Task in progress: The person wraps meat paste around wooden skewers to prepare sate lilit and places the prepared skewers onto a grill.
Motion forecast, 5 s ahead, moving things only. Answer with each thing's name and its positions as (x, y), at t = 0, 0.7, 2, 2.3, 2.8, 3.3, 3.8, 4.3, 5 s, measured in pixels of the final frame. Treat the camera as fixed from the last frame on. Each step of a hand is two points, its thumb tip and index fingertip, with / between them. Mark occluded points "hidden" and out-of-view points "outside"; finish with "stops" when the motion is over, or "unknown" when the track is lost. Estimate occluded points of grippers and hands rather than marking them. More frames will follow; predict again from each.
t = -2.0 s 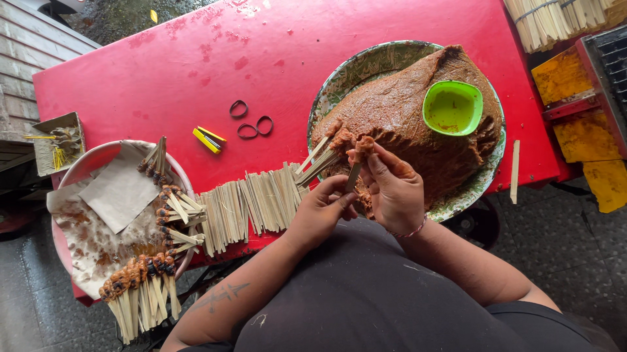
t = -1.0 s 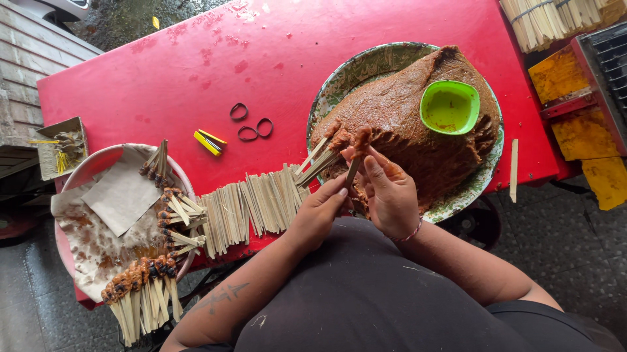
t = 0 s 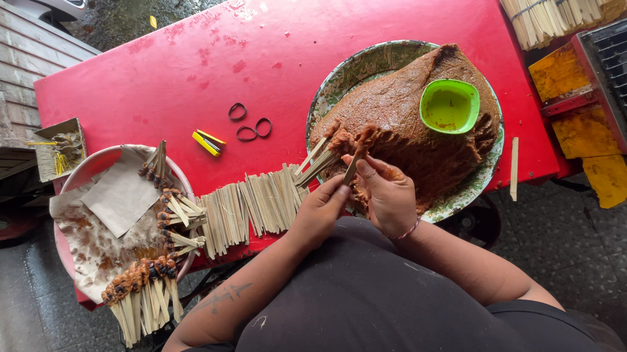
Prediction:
raw meat-paste skewer: (358, 156) (333, 156) (324, 171) stops
flat bamboo skewer with meat paste: hidden hidden hidden hidden (234, 191) (336, 172) (379, 196) (379, 183) (371, 177)
left hand: (346, 193)/(353, 182) (319, 177)/(322, 166) (252, 217)/(226, 215) (251, 221)/(241, 217) (247, 213)/(240, 204) (328, 208)/(340, 194) (369, 215)/(377, 228) (367, 209)/(372, 211) (365, 206)/(373, 199)
right hand: (355, 164)/(357, 159) (402, 181)/(406, 174) (395, 214)/(396, 207) (393, 214)/(394, 208) (420, 181)/(422, 189) (398, 162)/(390, 164) (429, 149)/(401, 177) (410, 161)/(393, 155) (394, 169)/(385, 153)

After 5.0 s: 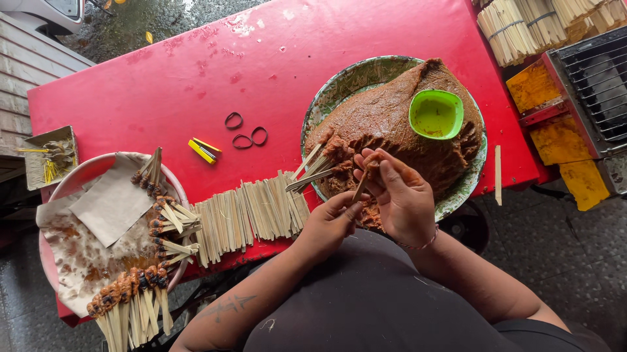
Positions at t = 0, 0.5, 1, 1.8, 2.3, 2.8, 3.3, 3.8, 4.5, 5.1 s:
flat bamboo skewer with meat paste: (364, 179) (362, 179) (361, 177) (367, 177) (362, 180) (366, 177) (364, 180) (361, 172) (387, 177) (422, 198)
left hand: (359, 208)/(367, 202) (356, 206)/(365, 198) (361, 207)/(364, 196) (359, 206)/(364, 187) (364, 212)/(363, 199) (361, 212)/(361, 195) (362, 211)/(362, 197) (358, 204)/(360, 192) (367, 203)/(369, 223) (310, 195)/(304, 169)
right hand: (386, 170)/(377, 155) (378, 173)/(377, 160) (378, 173)/(376, 157) (376, 174)/(376, 158) (371, 178)/(381, 149) (378, 170)/(381, 150) (372, 173)/(376, 156) (384, 170)/(377, 152) (424, 133)/(385, 153) (473, 160)/(443, 158)

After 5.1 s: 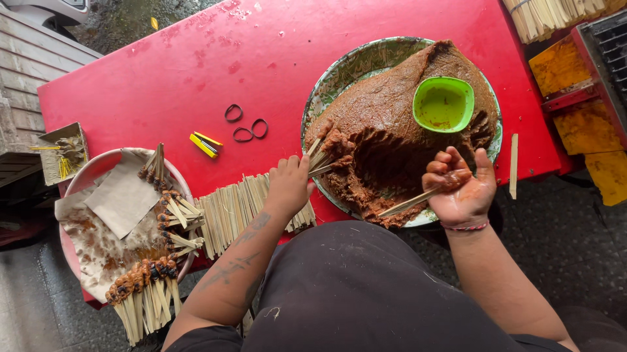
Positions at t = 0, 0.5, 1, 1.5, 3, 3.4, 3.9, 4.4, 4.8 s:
bunch of raw sate skewers: (325, 156) (326, 154) (328, 155) (305, 185) outside outside outside outside outside
left hand: (313, 188)/(306, 162) (311, 182)/(308, 168) (325, 175)/(324, 177) (280, 215)/(284, 202) outside outside outside outside outside
right hand: (483, 155)/(450, 152) (479, 169)/(453, 165) (461, 162)/(432, 154) (325, 153)/(302, 153) outside outside outside outside outside

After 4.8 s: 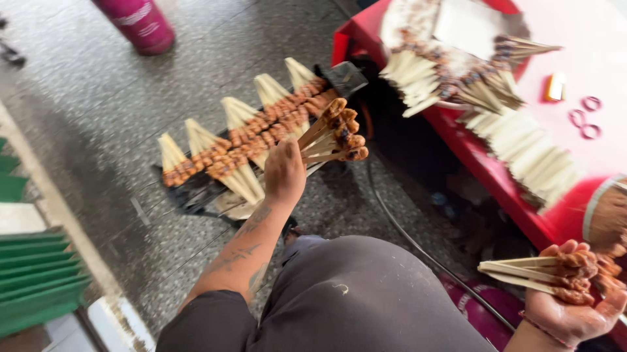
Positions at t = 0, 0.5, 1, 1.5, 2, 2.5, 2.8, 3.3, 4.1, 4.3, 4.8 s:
bunch of raw sate skewers: (545, 274) outside (602, 226) (624, 251) outside (573, 182) (483, 181) (537, 194) (599, 150) (603, 147) (605, 149)
bunch of browned sate skewers: (331, 137) (410, 93) (462, 51) (470, 85) (471, 90) (471, 90) (471, 90) (471, 90) (475, 84) (473, 84) (467, 94)
left hand: (301, 160)/(296, 149) (388, 127)/(376, 122) (455, 81)/(448, 93) (482, 100)/(491, 108) (485, 138)/(485, 154) (313, 225)/(320, 228) (301, 215)/(305, 218) (420, 157)/(416, 161) (487, 114)/(479, 119) (496, 105)/(486, 109) (476, 119)/(464, 131)
right hand: outside/(601, 246) outside outside outside outside outside/(604, 150) (544, 172)/(508, 154) (604, 193)/(569, 173) outside/(626, 129) outside outside

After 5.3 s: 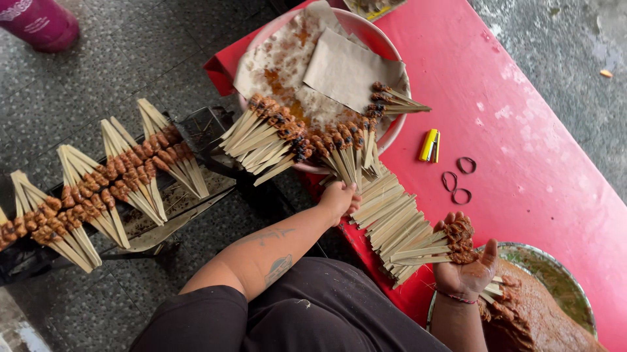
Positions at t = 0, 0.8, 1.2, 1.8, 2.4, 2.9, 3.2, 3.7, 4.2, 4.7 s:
bunch of raw sate skewers: (439, 246) (231, 254) (168, 276) (144, 293) (107, 309) (170, 280) (192, 277) (223, 275) (196, 267) (218, 277)
bunch of sate skewers: (67, 240) (67, 240) (63, 246) (36, 267) (28, 270) stops
bunch of sate skewers: (105, 217) (105, 217) (105, 217) (105, 217) (105, 217) (105, 217) (105, 217) (101, 218) (84, 237) (74, 240)
left hand: (355, 188)/(356, 198) (105, 288)/(113, 293) (79, 255)/(101, 249) (66, 288)/(55, 289) (61, 283)/(73, 275) (71, 277)/(78, 273) (120, 266)/(139, 258) (118, 228)/(130, 223) (107, 257)/(104, 262) (100, 263)/(109, 259)
right hand: (493, 245)/(467, 222) (243, 234)/(230, 202) (165, 267)/(168, 234) (134, 286)/(142, 252) (91, 301)/(101, 262) (174, 273)/(175, 242) (195, 277)/(206, 242) (226, 263)/(238, 236) (193, 260)/(209, 223) (238, 274)/(231, 243)

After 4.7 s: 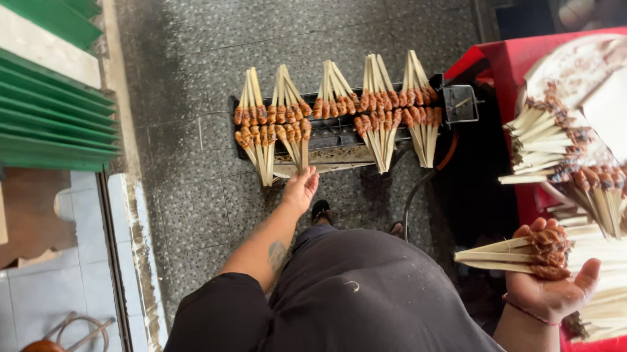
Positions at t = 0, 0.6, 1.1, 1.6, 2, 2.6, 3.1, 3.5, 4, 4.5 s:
bunch of raw sate skewers: (519, 254) (614, 304) outside (569, 263) (560, 266) outside outside outside (564, 206) (489, 154)
bunch of sate skewers: (379, 137) (380, 140) (364, 135) (328, 141) (328, 142) (335, 140) stops
bunch of sate skewers: (423, 133) (423, 133) (423, 133) (423, 133) (423, 133) (424, 132) (393, 128) (368, 132) stops
left hand: (311, 175)/(313, 175) (388, 155)/(393, 157) (371, 164)/(364, 167) (341, 167)/(330, 170) (343, 172)/(346, 180) (431, 148)/(435, 153) (398, 154)/(393, 156) (384, 158)/(361, 158) (421, 171)/(411, 174) (487, 201)/(488, 207)
right hand: (596, 268)/(560, 233) outside outside outside/(623, 233) outside/(615, 238) outside outside outside outside/(600, 178) (621, 147)/(551, 134)

